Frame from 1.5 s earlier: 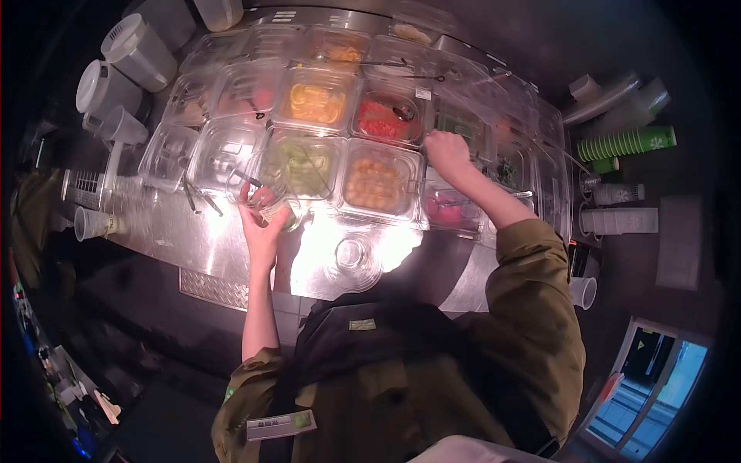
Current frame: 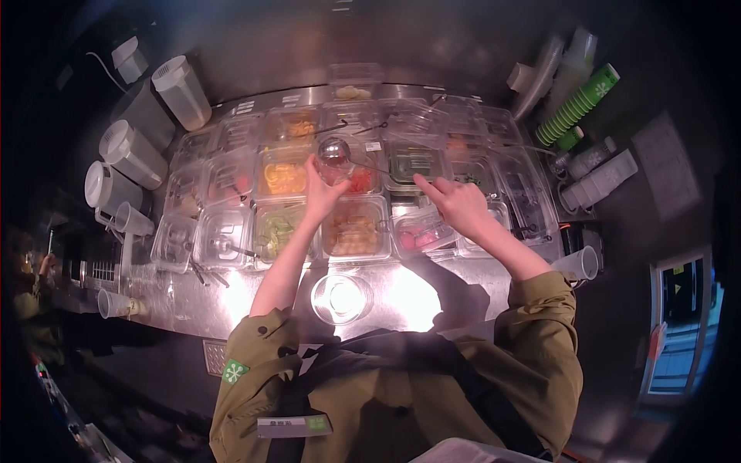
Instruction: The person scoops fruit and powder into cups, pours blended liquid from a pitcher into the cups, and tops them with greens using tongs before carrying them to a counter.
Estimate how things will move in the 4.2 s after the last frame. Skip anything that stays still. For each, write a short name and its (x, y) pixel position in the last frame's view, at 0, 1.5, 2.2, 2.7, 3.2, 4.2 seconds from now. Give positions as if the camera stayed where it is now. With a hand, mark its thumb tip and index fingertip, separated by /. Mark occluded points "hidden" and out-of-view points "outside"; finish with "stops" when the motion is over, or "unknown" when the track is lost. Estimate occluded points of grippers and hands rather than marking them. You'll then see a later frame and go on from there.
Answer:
clear plastic cup: (333, 166) (228, 290) stops
clear plastic cup: (340, 300) (340, 300) (346, 291) (283, 268) (272, 222) (290, 200)
long steel ladle: (373, 166) (341, 178) (363, 177) (350, 181) (369, 176) (373, 178)
left hand: (350, 182)/(314, 155) (251, 285)/(217, 297) (359, 314)/(326, 276) (298, 269)/(263, 249) (291, 220)/(260, 204) (313, 204)/(275, 176)
right hand: (442, 199)/(420, 176) (356, 193)/(355, 192) (387, 183)/(387, 180) (373, 173)/(372, 177) (391, 188)/(384, 176) (411, 188)/(403, 183)

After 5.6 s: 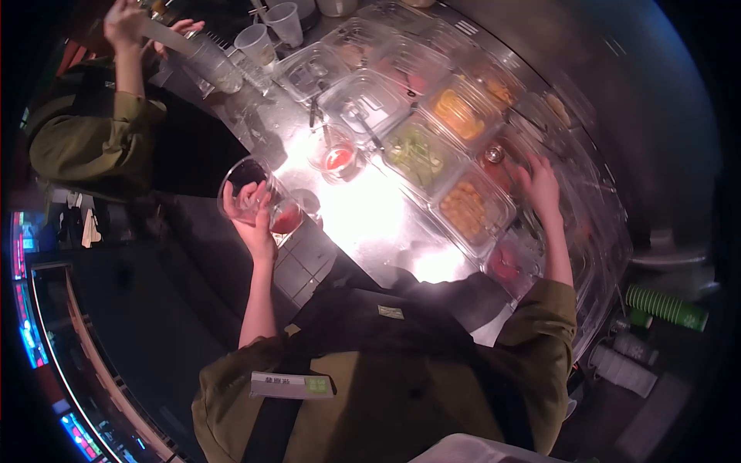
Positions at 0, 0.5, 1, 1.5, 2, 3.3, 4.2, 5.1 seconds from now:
clear plastic cup: (261, 199) (256, 106) (271, 98) (236, 104) (465, 115) (505, 113) (532, 153) (548, 149)
black measuring spoon: hidden hidden hidden hidden hidden (544, 131) (575, 155) (586, 181)
clear square container lid: (539, 121) (539, 121) (539, 121) (540, 124) (576, 169) (579, 175) stops
left hand: (268, 207)/(231, 183) (263, 122)/(241, 104) (275, 108)/(258, 92) (231, 110)/(210, 103) (441, 128)/(405, 74) (497, 96)/(500, 98) (548, 156)/(534, 136) (548, 175)/(542, 130)
right hand: (520, 168)/(529, 154) (307, 81)/(316, 77) (379, 71)/(382, 65) (544, 134)/(546, 132) (578, 180)/(582, 178) (551, 143)/(551, 143) (585, 173)/(583, 171) (597, 208)/(587, 200)

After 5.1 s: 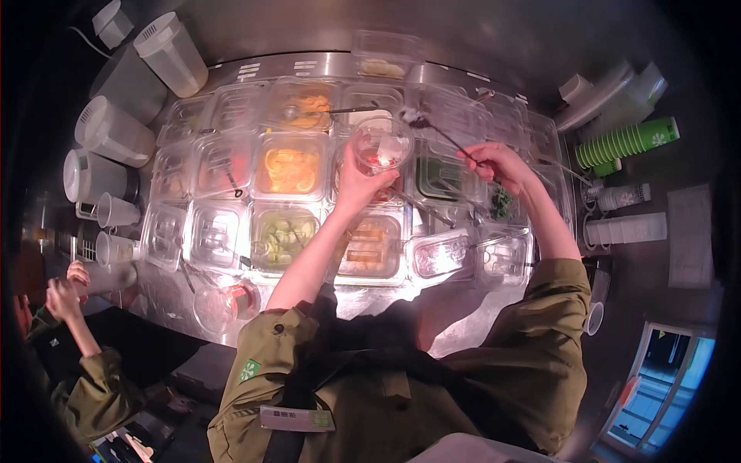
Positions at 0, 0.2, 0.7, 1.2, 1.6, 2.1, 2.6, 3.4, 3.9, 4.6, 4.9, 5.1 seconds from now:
clear plastic cup: (225, 304) (225, 304) (225, 304) (222, 302) (219, 238) (286, 165) (349, 156) (386, 136) (373, 139) (167, 338) (159, 319) (146, 317)
clear plastic cup: (380, 145) (368, 163) (296, 325) (298, 320) stops
black measuring spoon: (445, 138) (440, 113) (369, 113) (372, 127) (396, 118) (379, 117) (401, 112) (432, 143) (443, 108) hidden hidden hidden
left hand: (398, 174)/(361, 131) (386, 191)/(346, 142) (323, 340)/(273, 317) (251, 302)/(205, 314) (250, 250)/(190, 227) (309, 192)/(266, 150) (366, 170)/(337, 128) (404, 155)/(386, 109) (386, 159)/(369, 119) (176, 345)/(156, 340) (166, 325)/(146, 320) (150, 326)/(134, 313)
right hand: (477, 156)/(460, 156) (465, 131)/(451, 130) (385, 119)/(385, 119) (395, 127)/(387, 125) (420, 125)/(413, 121) (390, 128)/(388, 126) (422, 123)/(418, 121) (477, 147)/(462, 136) (468, 132)/(457, 127) (236, 170)/(233, 152) (163, 245)/(167, 234) (163, 243)/(169, 233)

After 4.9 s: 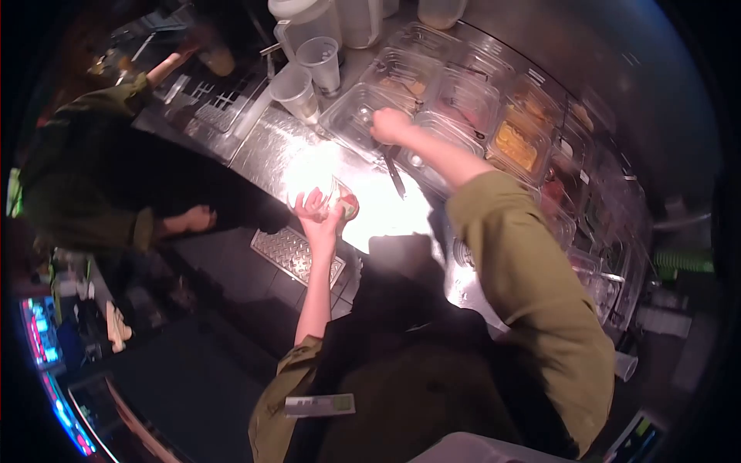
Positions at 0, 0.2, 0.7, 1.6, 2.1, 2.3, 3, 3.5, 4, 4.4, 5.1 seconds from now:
clear plastic cup: (322, 199) (301, 187) (294, 155) (304, 144) (322, 138) (329, 129) (319, 129) (296, 140) stops
clear plastic cup: (463, 251) (463, 251) (463, 251) (463, 251) (463, 251) (463, 251) (463, 251) (463, 251) (426, 215) (327, 167) (348, 135)
clear square container lid: (364, 119) (371, 119) (453, 131) stops
perforated steel ladle: (388, 162) (388, 162) (369, 136) (395, 130) (401, 117) (391, 113) (391, 115) (418, 118) (391, 125) (387, 136) (404, 154)
left hand: (337, 208)/(302, 191) (312, 200)/(285, 176) (307, 167)/(287, 144) (312, 162)/(291, 139) (327, 158)/(307, 128) (338, 148)/(315, 118) (332, 149)/(305, 128) (433, 252)/(438, 214) (439, 246)/(433, 199) (345, 191)/(309, 166) (371, 157)/(336, 130)
right hand: (372, 129)/(380, 123) (365, 127)/(376, 123) (383, 165)/(400, 155) (427, 143)/(430, 144) (438, 136)/(439, 140) (439, 139)/(438, 131) (439, 146)/(433, 151) (460, 112)/(452, 108) (428, 133)/(423, 128) (422, 143)/(418, 144) (472, 171)/(454, 146)

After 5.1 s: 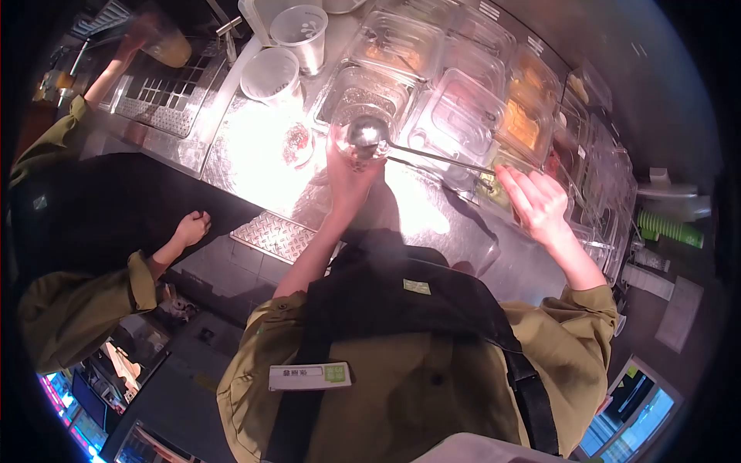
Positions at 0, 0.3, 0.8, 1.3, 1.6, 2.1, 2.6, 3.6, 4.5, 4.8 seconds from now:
clear plastic cup: (284, 141) (284, 141) (284, 141) (289, 144) (412, 211) (561, 300) (576, 300) stops
clear plastic cup: (361, 141) (364, 143) (342, 177) (260, 242) (344, 256) (527, 278) (542, 276) (551, 280) (617, 274) (613, 274)
perforated steel ladle: (423, 154) (424, 169) (414, 118) (401, 118) (401, 118) (401, 118) hidden hidden hidden hidden
clear square container lid: hidden hidden hidden hidden hidden (595, 262) (595, 262) (574, 300) stops
black measuring spoon: hidden hidden hidden hidden hidden hidden (628, 300) (628, 300) (615, 291) (625, 301)
left hand: (384, 160)/(336, 128) (384, 169)/(338, 133) (360, 199)/(324, 158) (293, 263)/(245, 221) (341, 297)/(348, 231) (531, 292)/(537, 261) (548, 284)/(544, 265) (555, 284)/(547, 265) (607, 287)/(614, 260) (603, 286)/(609, 259)
right hand: (513, 191)/(501, 167) (503, 207)/(496, 187) (450, 147)/(451, 136) (300, 186)/(299, 136) (388, 237)/(422, 178) (543, 303)/(565, 285) (599, 286)/(604, 281) (592, 293)/(593, 290) (604, 286)/(601, 284) (613, 299)/(610, 294)

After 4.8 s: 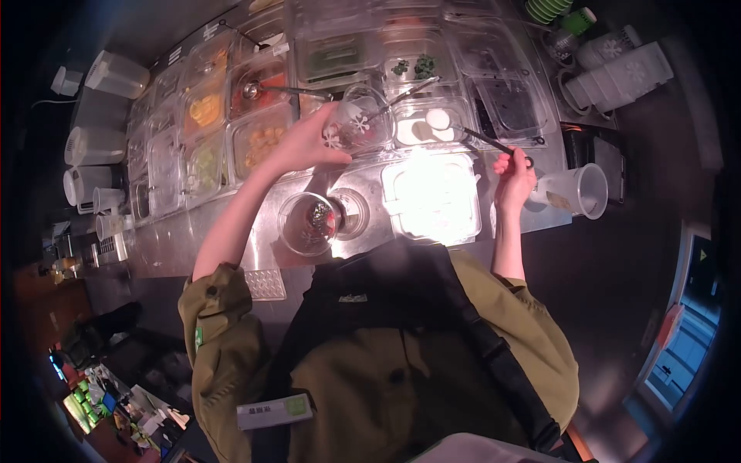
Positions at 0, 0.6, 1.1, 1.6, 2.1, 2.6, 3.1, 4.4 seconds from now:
clear plastic cup: (310, 222) (310, 222) (310, 222) (310, 222) (348, 189) (388, 160) (273, 250) (200, 233)
clear plastic cup: (353, 125) (375, 121) (256, 150) (237, 230) stops
black measuring spoon: (479, 137) (438, 135) (458, 132) (439, 139) (470, 135) (455, 160) (451, 124) hidden
tall frosted cup with logo: (572, 191) (572, 191) (572, 191) (572, 191) (572, 191) (572, 191) (572, 191) (590, 162)
left hand: (348, 163)/(340, 114) (369, 163)/(364, 112) (284, 169)/(241, 131) (276, 239)/(235, 239) (370, 193)/(330, 161) (401, 181)/(368, 138) (302, 249)/(248, 235) (188, 333)/(184, 332)
right hand: (521, 150)/(511, 146) (496, 145)/(483, 143) (488, 135)/(481, 135) (486, 135)/(477, 136) (520, 149)/(508, 145) (511, 162)/(500, 162) (492, 150)/(491, 150) (547, 164)/(582, 169)

